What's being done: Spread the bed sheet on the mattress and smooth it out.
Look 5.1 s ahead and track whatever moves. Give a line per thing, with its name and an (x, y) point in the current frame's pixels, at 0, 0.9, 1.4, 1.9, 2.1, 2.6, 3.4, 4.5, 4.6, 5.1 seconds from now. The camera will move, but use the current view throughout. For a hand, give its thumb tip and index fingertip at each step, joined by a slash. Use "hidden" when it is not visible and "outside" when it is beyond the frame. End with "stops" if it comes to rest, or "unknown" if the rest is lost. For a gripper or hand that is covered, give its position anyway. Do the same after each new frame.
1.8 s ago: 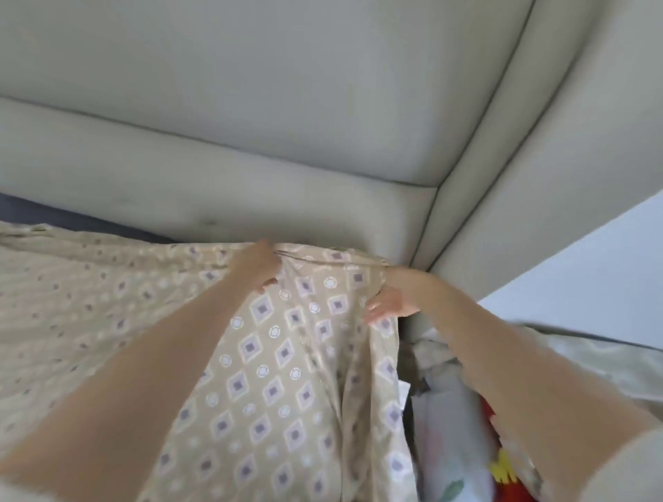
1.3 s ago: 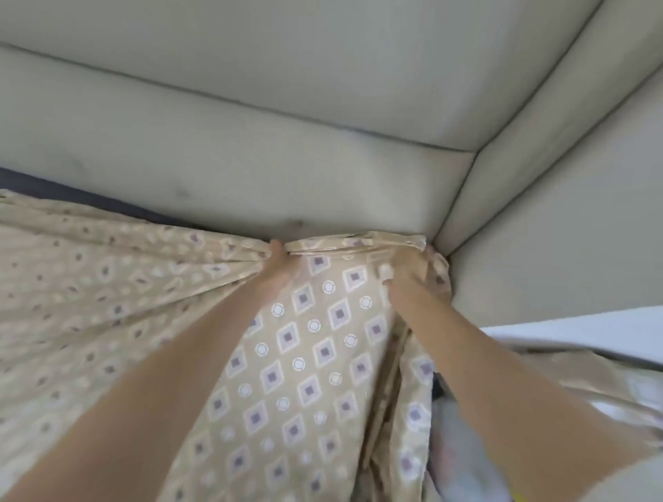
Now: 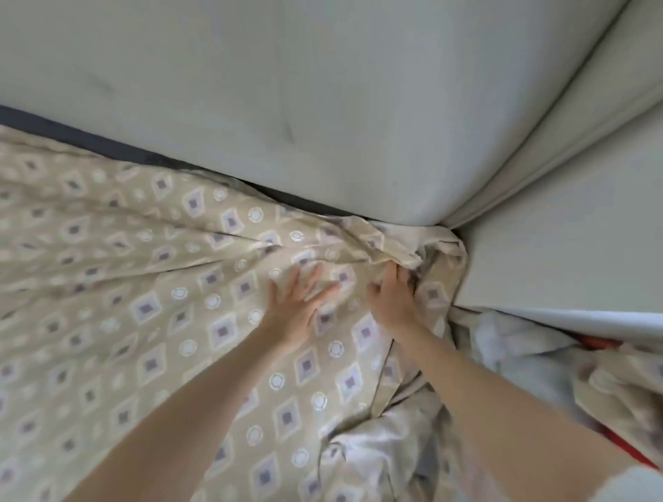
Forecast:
beige diamond-patterned bed sheet: (197, 311) (279, 320) (276, 325) (309, 324) (231, 296) (213, 312) outside stops
left hand: (315, 305)/(336, 279) (314, 210)/(305, 240) (328, 240)/(334, 213) (341, 211)/(329, 216) (335, 242)/(331, 216) (328, 255)/(333, 227) (93, 472)/(129, 392) unknown
right hand: (376, 282)/(386, 264) (398, 224)/(404, 229) (392, 240)/(392, 225) (392, 237)/(394, 230) (409, 277)/(402, 283) (415, 252)/(414, 255) (345, 463)/(330, 417) unknown

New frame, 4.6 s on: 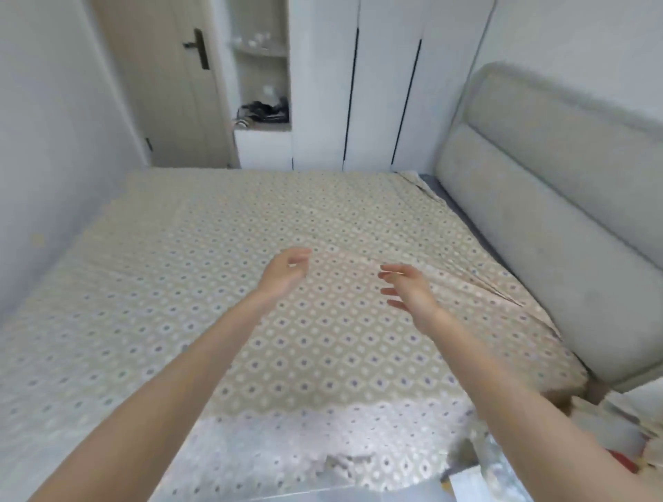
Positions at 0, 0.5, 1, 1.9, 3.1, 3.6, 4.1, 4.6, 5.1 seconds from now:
left hand: (303, 261)/(310, 250) outside outside outside (60, 70)/(68, 70) (112, 19)/(115, 17) (158, 3)/outside (197, 7)/(199, 4) (234, 31)/(237, 30)
right hand: (386, 276)/(381, 267) (83, 290)/(82, 281) outside outside (90, 87)/(94, 85) (127, 36)/(129, 32) (170, 19)/(174, 15) (198, 17)/(201, 13) (218, 33)/(222, 30)

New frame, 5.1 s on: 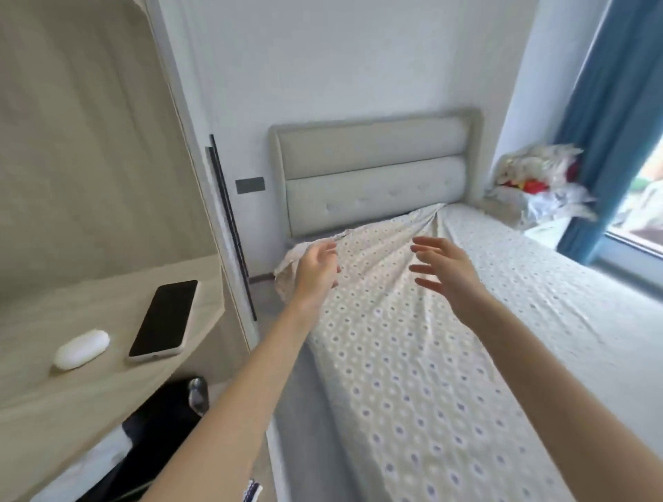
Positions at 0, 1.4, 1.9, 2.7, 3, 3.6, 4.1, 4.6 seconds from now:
beige diamond-patterned bed sheet: (466, 336) (466, 336) (466, 336) (466, 336) (466, 336) (466, 336) (406, 259) (402, 260)
left hand: (330, 251)/(337, 241) (375, 179)/(380, 178) (363, 188)/(367, 187) (360, 203)/(366, 206) (359, 216)/(370, 221) (367, 243)/(376, 246) (370, 245)/(373, 249) (359, 243)/(360, 247)
right hand: (419, 255)/(412, 241) (405, 180)/(405, 176) (393, 188)/(393, 186) (376, 215)/(378, 216) (374, 231)/(377, 235) (371, 262)/(377, 265) (369, 267)/(367, 266) (360, 266)/(358, 266)

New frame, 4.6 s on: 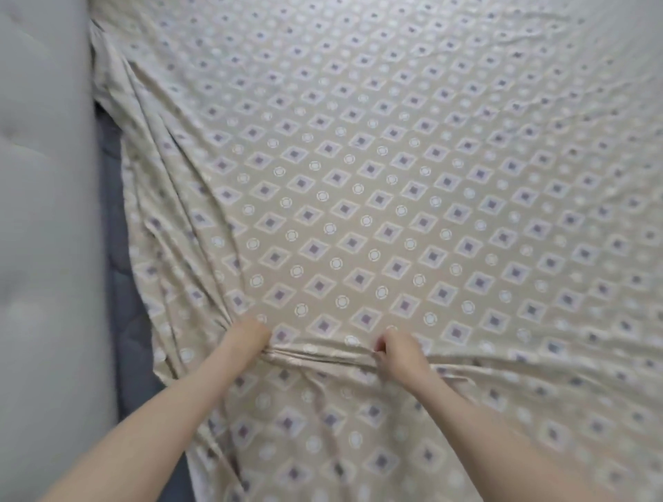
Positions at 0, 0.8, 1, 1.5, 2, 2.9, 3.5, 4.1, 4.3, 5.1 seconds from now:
beige diamond-patterned bed sheet: (404, 228) (409, 264) (413, 287) (408, 293) (407, 296) (423, 307) (419, 294) (355, 265) (326, 294) (348, 345)
left hand: (250, 333)/(257, 332) (317, 449)/(335, 420) (333, 417)/(337, 407) (308, 453)/(316, 448) (345, 491)/(351, 465) outside outside outside outside outside
right hand: (385, 353)/(380, 359) (432, 454)/(426, 420) (445, 443)/(429, 414) (423, 482)/(420, 486) outside/(417, 497) outside outside outside outside outside

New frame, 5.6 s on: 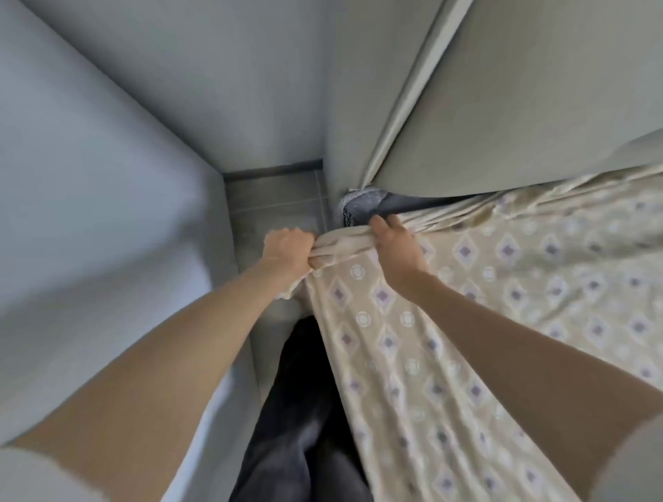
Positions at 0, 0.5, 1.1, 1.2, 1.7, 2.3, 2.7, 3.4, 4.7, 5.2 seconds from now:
beige diamond-patterned bed sheet: (487, 352) (498, 340) (494, 330) (486, 328) (466, 312) (462, 310) (458, 311) (454, 314) (544, 320) (539, 315)
left hand: (315, 252)/(309, 244) (368, 259)/(347, 211) (313, 181)/(321, 178) (326, 192)/(323, 180) (341, 193)/(330, 208) (328, 189)/(326, 196) (334, 190)/(330, 204) (335, 189)/(327, 198) (452, 225)/(476, 203) (474, 225)/(499, 205)
right hand: (391, 247)/(375, 230) (442, 241)/(449, 200) (429, 231)/(417, 195) (415, 226)/(412, 195) (406, 205)/(408, 197) (396, 220)/(381, 187) (395, 217)/(377, 186) (381, 224)/(361, 181) (564, 194)/(552, 186) (565, 194)/(555, 181)

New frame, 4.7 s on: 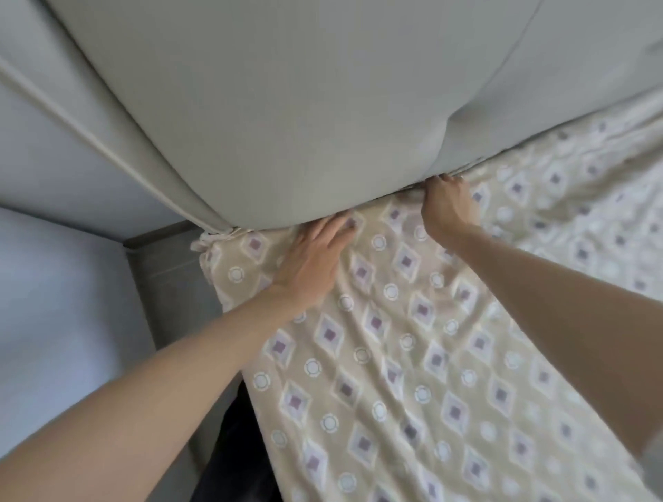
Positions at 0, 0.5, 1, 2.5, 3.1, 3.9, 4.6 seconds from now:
beige diamond-patterned bed sheet: (456, 331) (451, 326) (443, 330) (494, 299) (490, 282) (448, 319) (417, 358)
left hand: (336, 248)/(355, 220) (355, 244)/(380, 217) (356, 239)/(349, 204) (423, 209)/(418, 165) (425, 213)/(413, 166) (351, 237)/(330, 198) (286, 271)/(256, 224)
right hand: (442, 192)/(433, 186) (445, 192)/(434, 181) (418, 201)/(428, 176) (500, 182)/(509, 153) (479, 168)/(501, 131) (400, 219)/(393, 173) (315, 268)/(300, 213)

